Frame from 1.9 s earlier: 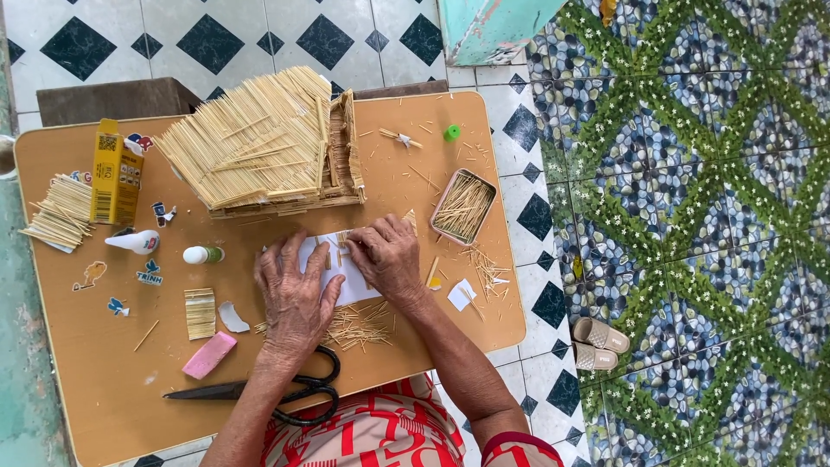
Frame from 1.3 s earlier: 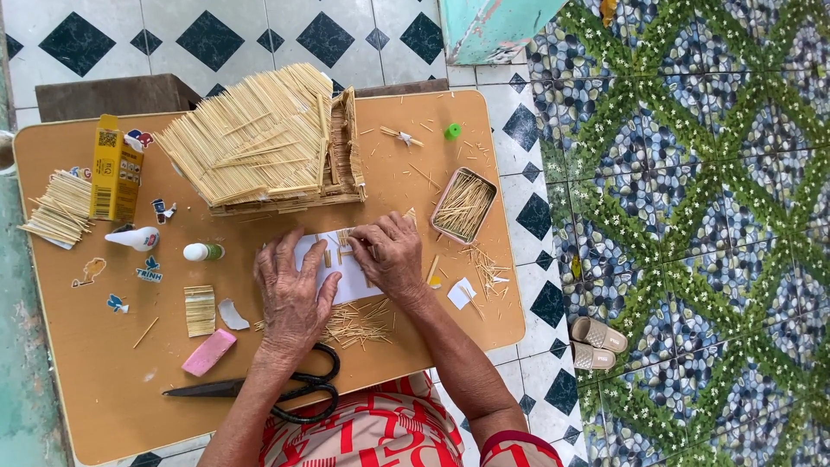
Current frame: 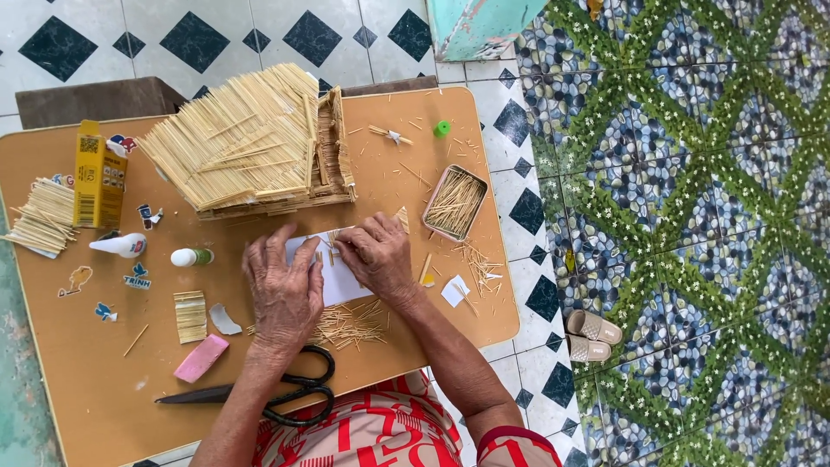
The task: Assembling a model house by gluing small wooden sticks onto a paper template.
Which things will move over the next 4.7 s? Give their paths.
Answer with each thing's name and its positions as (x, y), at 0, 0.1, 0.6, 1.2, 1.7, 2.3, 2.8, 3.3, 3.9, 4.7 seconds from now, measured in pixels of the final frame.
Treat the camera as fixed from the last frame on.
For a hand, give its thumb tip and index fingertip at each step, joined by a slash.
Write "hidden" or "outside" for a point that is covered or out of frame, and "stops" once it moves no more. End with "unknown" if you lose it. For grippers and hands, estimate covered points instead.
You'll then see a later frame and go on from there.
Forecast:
left hand: (315, 261)/(315, 242) (310, 260)/(313, 241) (308, 250)/(316, 239) (304, 253)/(314, 238) (305, 251)/(315, 236) (306, 247)/(314, 237) (307, 247)/(315, 239) (310, 247)/(312, 237) (311, 242)/(312, 238) (306, 247)/(313, 235)

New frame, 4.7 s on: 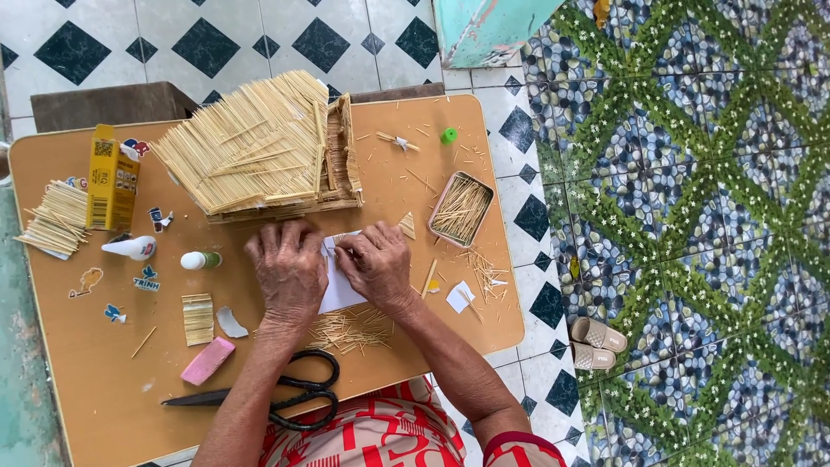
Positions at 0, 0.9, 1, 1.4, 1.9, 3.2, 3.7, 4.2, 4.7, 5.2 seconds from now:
short wooden stick: (336, 252) (333, 252) (332, 253) (331, 258) (329, 256) (324, 267) stops
thin wooden stick: hidden hidden hidden hidden hidden hidden hidden hidden (296, 326) (240, 340)
left hand: (312, 252)/(320, 241) (310, 254)/(319, 241) (310, 255)/(320, 240) (310, 255)/(320, 240) (310, 253)/(320, 239) (356, 345)/(354, 340) (367, 346)/(367, 343) (367, 344)/(377, 340) (287, 339)/(292, 324) (238, 342)/(234, 330)
right hand: (336, 245)/(341, 248) (335, 246)/(341, 252) (336, 246)/(341, 252) (336, 252)/(342, 260) (336, 247)/(340, 253) (382, 289)/(386, 289) (403, 305)/(411, 303) (378, 283)/(377, 277) (361, 248)/(361, 236) (350, 250)/(339, 246)

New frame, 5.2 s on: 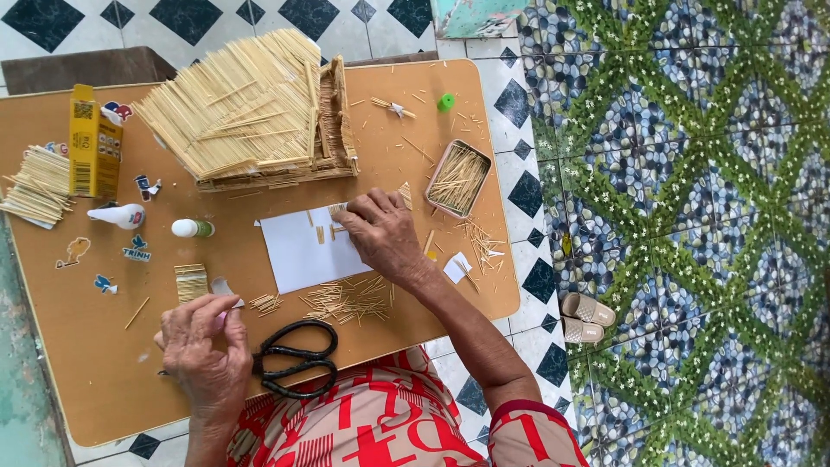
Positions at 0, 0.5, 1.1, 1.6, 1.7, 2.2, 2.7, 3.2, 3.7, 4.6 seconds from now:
thin wooden stick: (236, 307) (237, 306) (241, 306) (245, 307) (246, 305) (254, 302) (277, 298) (273, 300) stops
left hand: (234, 310)/(230, 297) (240, 309)/(233, 297) (240, 308)/(235, 298) (243, 310)/(239, 299) (245, 307)/(241, 298) (255, 304)/(250, 294) (290, 292)/(291, 281) (286, 293)/(287, 284) stops
right hand: (346, 216)/(335, 212) (337, 214)/(336, 204) (331, 218)/(331, 207) (348, 203)/(345, 199) (346, 206)/(342, 202) (346, 212)/(342, 201) (349, 215)/(347, 207) (346, 211)/(344, 206) (343, 211)/(337, 205) (349, 219)/(340, 211)

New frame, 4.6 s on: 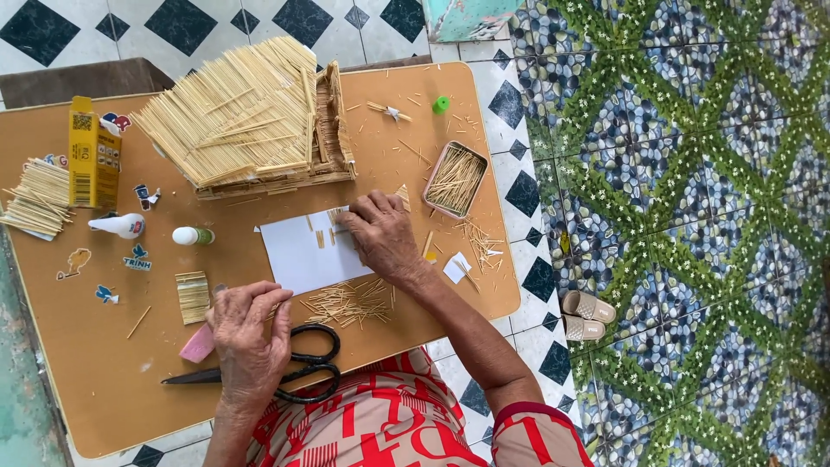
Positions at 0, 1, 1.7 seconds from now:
right hand: (348, 223)/(338, 215) (335, 221)/(332, 211) (334, 208)/(348, 201)

